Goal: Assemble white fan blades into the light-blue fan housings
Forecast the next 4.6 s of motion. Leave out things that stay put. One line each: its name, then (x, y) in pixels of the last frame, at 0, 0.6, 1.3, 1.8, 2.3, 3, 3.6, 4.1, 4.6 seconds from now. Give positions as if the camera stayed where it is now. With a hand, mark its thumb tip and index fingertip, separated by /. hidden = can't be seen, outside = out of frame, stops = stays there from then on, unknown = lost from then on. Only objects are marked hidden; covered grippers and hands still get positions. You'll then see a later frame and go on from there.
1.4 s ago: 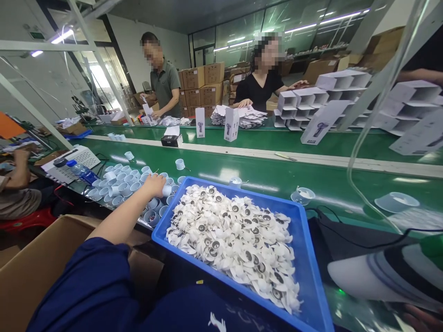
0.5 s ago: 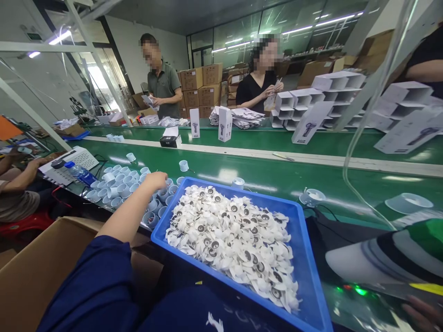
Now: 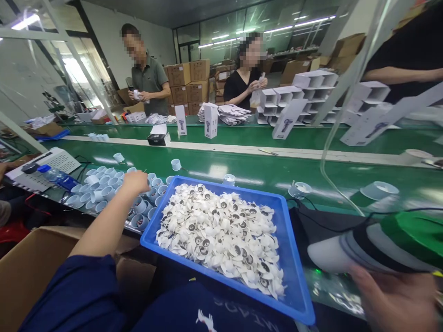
white dispenser bottle with green cap: hidden outside (344, 211) (384, 207) (388, 236) stops
light-blue fan housing: hidden (216, 245) (238, 275) (223, 244) (179, 218) (182, 217) (215, 235) (212, 218) (229, 171)
white fan blade: hidden hidden hidden hidden hidden hidden (235, 234) (213, 216) hidden
left hand: (150, 186)/(147, 180) (220, 257)/(229, 233) (253, 284)/(246, 269) (229, 257)/(230, 233) (190, 224)/(184, 208) (193, 224)/(187, 209) (220, 247)/(223, 220) (217, 230)/(219, 207) (234, 171)/(232, 165)

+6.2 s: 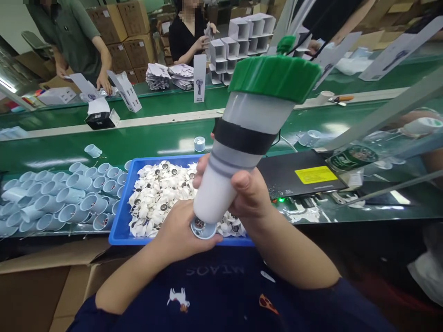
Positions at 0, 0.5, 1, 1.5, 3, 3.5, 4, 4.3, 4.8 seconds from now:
white dispenser bottle with green cap: (246, 138) (247, 137) (324, 178) (312, 162) (312, 162) (312, 162) (313, 182) (361, 170) (303, 120)
light-blue fan housing: (204, 227) (209, 229) (150, 200) (140, 208) (166, 139) (163, 145) stops
light-blue fan housing: hidden hidden hidden hidden hidden hidden (80, 175) (151, 197) (210, 224)
left hand: (219, 232)/(208, 221) (224, 237)/(216, 219) (155, 210)/(151, 191) (147, 227)/(136, 189) (173, 149)/(168, 131) (122, 169)/(120, 162) (98, 186)/(72, 164) (148, 212)/(152, 181) (227, 244)/(221, 207)
right hand: (236, 173)/(208, 162) (246, 167)/(221, 160) (277, 197)/(308, 177) (235, 194)/(232, 197) (234, 217)/(226, 215) unknown

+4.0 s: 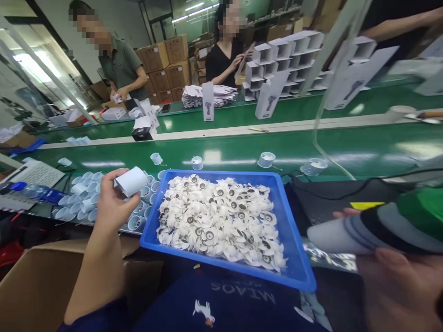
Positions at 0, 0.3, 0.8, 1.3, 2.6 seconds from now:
white dispenser bottle with green cap: (384, 229) outside (369, 168) (380, 203) hidden
light-blue fan housing: (131, 182) (185, 211) (241, 250) (241, 255) hidden
left hand: (141, 193)/(126, 173) (183, 224)/(186, 195) (261, 278)/(254, 234) (261, 273)/(252, 246) (259, 263)/(254, 236)
right hand: (366, 238)/(380, 214) (416, 234)/(422, 216) (399, 177)/(294, 152) (371, 223)/(289, 196) (282, 267)/(272, 206)

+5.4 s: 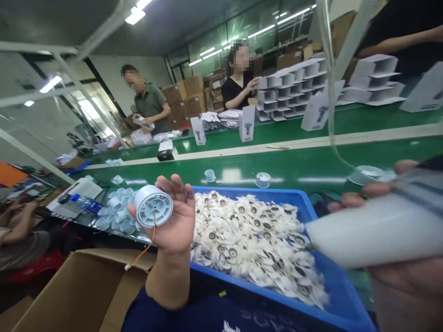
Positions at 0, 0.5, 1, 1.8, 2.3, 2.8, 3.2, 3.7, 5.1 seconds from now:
white dispenser bottle with green cap: hidden hidden (412, 232) (418, 222) (414, 218) (415, 224) (405, 221) (398, 218) (388, 200)
light-blue fan housing: (153, 206) (140, 208) (140, 190) hidden hidden hidden (181, 175) (214, 219) (262, 270)
left hand: (127, 201)/(158, 182) (131, 195)/(144, 180) (117, 209)/(131, 176) unknown

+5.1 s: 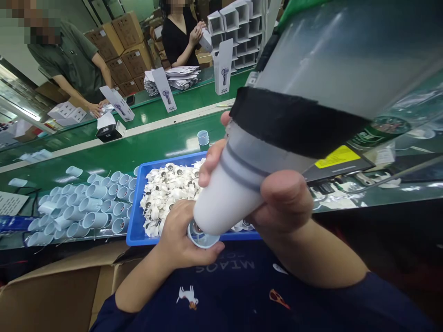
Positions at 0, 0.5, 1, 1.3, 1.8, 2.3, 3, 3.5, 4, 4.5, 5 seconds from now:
white dispenser bottle with green cap: (294, 125) (272, 113) (265, 139) (267, 140) (291, 123) (288, 143) (293, 118) (438, 107) (321, 152) stops
light-blue fan housing: (204, 233) (205, 233) (198, 235) (200, 234) (197, 228) (192, 226) (199, 229) (162, 211) (170, 205) (138, 215) (160, 207)
left hand: (223, 242)/(210, 213) (222, 239)/(210, 217) (223, 239)/(211, 206) (222, 238)/(213, 214) (213, 235)/(204, 205) (209, 233)/(199, 207) (215, 234)/(204, 200) (176, 213)/(168, 197) (183, 209)/(175, 195) (154, 212)/(140, 200) (168, 212)/(157, 194)

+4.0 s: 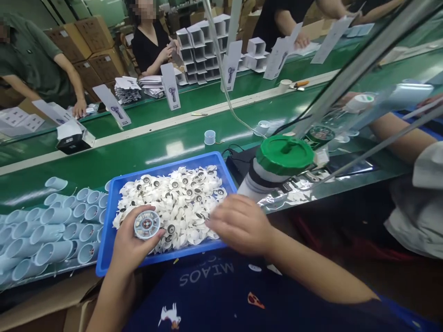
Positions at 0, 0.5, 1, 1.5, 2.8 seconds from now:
light-blue fan housing: (147, 224) (108, 242) (135, 227) (139, 231) (113, 184)
left hand: (161, 226)/(152, 212) (128, 236)/(111, 224) (145, 231)/(132, 213) (149, 236)/(136, 214) (94, 186)/(115, 173)
right hand: (207, 216)/(199, 212) (170, 201)/(168, 197) (163, 202)/(162, 201) (151, 212)/(146, 214) (208, 232)/(203, 236)

